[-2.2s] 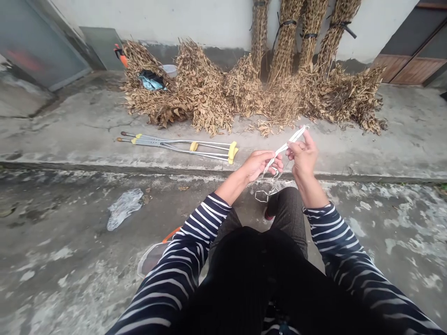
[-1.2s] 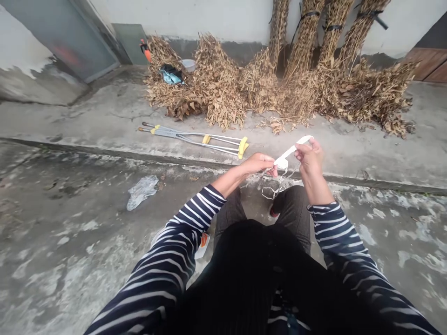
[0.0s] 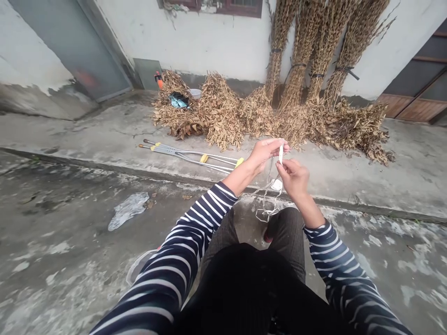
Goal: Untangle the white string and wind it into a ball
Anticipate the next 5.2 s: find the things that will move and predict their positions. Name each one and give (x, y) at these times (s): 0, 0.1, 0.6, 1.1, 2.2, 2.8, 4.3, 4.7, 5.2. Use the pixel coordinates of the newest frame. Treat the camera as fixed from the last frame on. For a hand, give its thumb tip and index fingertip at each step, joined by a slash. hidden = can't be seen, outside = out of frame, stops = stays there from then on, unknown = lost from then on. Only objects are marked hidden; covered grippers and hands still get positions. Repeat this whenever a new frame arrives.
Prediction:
tangled white string: (280, 160) (280, 160) (291, 146) (279, 163) (294, 157) (289, 159) (278, 165) (277, 175) (278, 167)
left hand: (286, 141)/(287, 144) (285, 140)/(288, 142) (286, 119)/(291, 118) (284, 124)/(288, 123) (295, 141)/(298, 141) (289, 149)/(292, 142) (277, 132)/(279, 121) (272, 134)/(273, 123) (283, 129)/(285, 118)
right hand: (277, 164)/(277, 167) (279, 165)/(278, 170) (299, 169)/(297, 171) (284, 204)/(280, 207) (290, 160)/(297, 160) (286, 165)/(296, 166) (272, 203)/(276, 205) (272, 242)/(274, 245) (268, 203)/(262, 203)

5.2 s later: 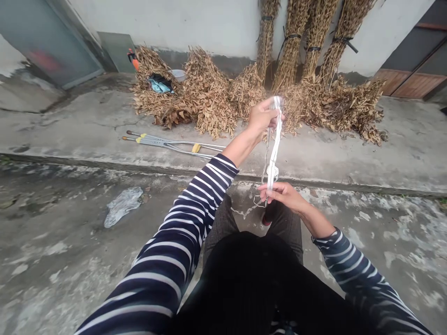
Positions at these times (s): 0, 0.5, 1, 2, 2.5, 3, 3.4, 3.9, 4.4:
tangled white string: (275, 154) (275, 160) (269, 158) (293, 120) (293, 116) (275, 128) (275, 127) (271, 145) (287, 128)
left hand: (278, 111)/(281, 99) (282, 146)/(280, 153) (287, 143)/(281, 150) (314, 89)/(317, 87) (311, 58)/(312, 59) (273, 44)/(280, 48) (273, 40)/(280, 45) (274, 47)/(276, 52) (309, 78)/(309, 81)
right hand: (265, 192)/(259, 191) (282, 137)/(274, 130) (272, 126)/(268, 117) (301, 95)/(301, 106) (283, 127)/(289, 135) (263, 176)/(273, 182) (269, 180)/(272, 186) (280, 241)/(270, 235) (288, 124)/(279, 124)

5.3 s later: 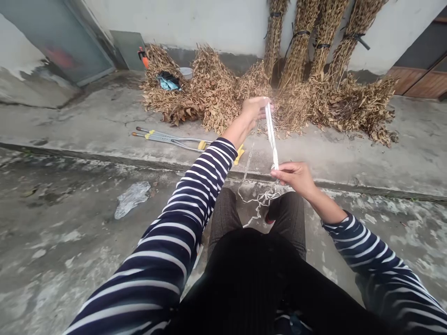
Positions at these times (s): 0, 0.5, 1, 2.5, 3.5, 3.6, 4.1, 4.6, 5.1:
tangled white string: (273, 146) (274, 143) (275, 150) (277, 161) (278, 164) (277, 161) (276, 165) (277, 165) (277, 172)
left hand: (270, 96)/(271, 99) (283, 83)/(286, 85) (280, 113)/(287, 123) (281, 154)/(278, 158) (279, 157)/(280, 156) (278, 157)/(279, 159) (283, 154)/(278, 161) (287, 156)/(282, 157) (290, 164)/(287, 168)
right hand: (269, 176)/(271, 177) (272, 156)/(267, 158) (276, 137)/(274, 139) (281, 137)/(286, 142) (285, 137)/(287, 141) (283, 138)/(285, 141) (285, 132)/(287, 139) (283, 132)/(285, 138) (285, 128)/(288, 134)

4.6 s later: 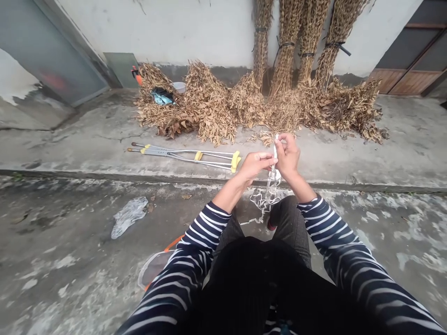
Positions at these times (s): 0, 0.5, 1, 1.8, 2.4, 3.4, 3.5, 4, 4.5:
tangled white string: (273, 171) (274, 178) (273, 167) (288, 161) (282, 168) (275, 153) (275, 153) (264, 137) (269, 149)
left hand: (282, 161)/(277, 163) (285, 169)/(283, 173) (274, 163)/(272, 170) (277, 182)/(275, 186) (292, 161)/(286, 158) (277, 136)/(278, 127) (273, 134)/(274, 124) (267, 121)/(267, 109) (274, 120)/(274, 107)

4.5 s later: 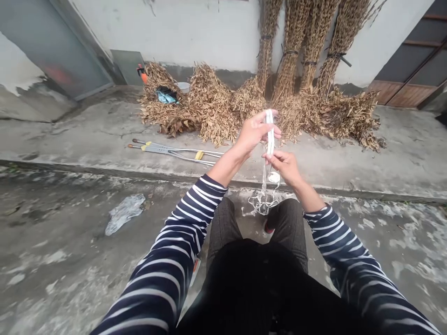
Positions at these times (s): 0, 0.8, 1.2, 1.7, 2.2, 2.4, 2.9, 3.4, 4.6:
tangled white string: (270, 152) (275, 155) (273, 143) (272, 159) (271, 153) (271, 153) (281, 144) (269, 154) (281, 175)
left hand: (276, 125)/(277, 112) (253, 103)/(251, 91) (277, 109)/(278, 97) (278, 112)/(281, 102) (255, 86)/(257, 76) (255, 89)/(257, 79) (294, 103)/(300, 94) (284, 127)/(291, 136) (282, 183)/(282, 187)
right hand: (265, 158)/(262, 161) (305, 213)/(300, 205) (278, 182)/(277, 172) (268, 171)/(268, 174) (282, 216)/(284, 223) (288, 239)/(290, 245) (281, 155)/(276, 142) (279, 125)/(277, 133) (293, 128)/(289, 136)

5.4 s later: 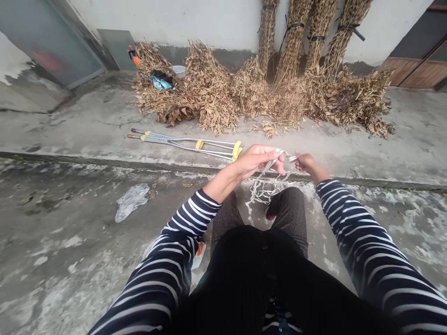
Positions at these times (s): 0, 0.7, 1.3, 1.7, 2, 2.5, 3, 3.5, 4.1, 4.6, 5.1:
tangled white string: (278, 160) (277, 162) (276, 159) (277, 158) (276, 159) (272, 172) (265, 172) (276, 165) (274, 169) (277, 162) (277, 171)
left hand: (285, 155)/(282, 163) (285, 160)/(282, 168) (267, 170)/(266, 174) (265, 170)/(263, 175) (264, 169)/(263, 174) (277, 162)/(274, 171) (267, 163)/(269, 170) (277, 171)/(278, 177) (283, 162)/(285, 166) (279, 168)/(280, 174) (282, 153)/(285, 145)
right hand: (286, 150)/(296, 156) (284, 153)/(294, 156) (304, 140)/(315, 144) (314, 134)/(324, 138) (309, 139)/(315, 141) (275, 162)/(279, 167) (286, 151)/(293, 155) (295, 145)/(304, 148) (281, 157)/(288, 160) (292, 138)/(302, 141) (279, 150)/(287, 151)

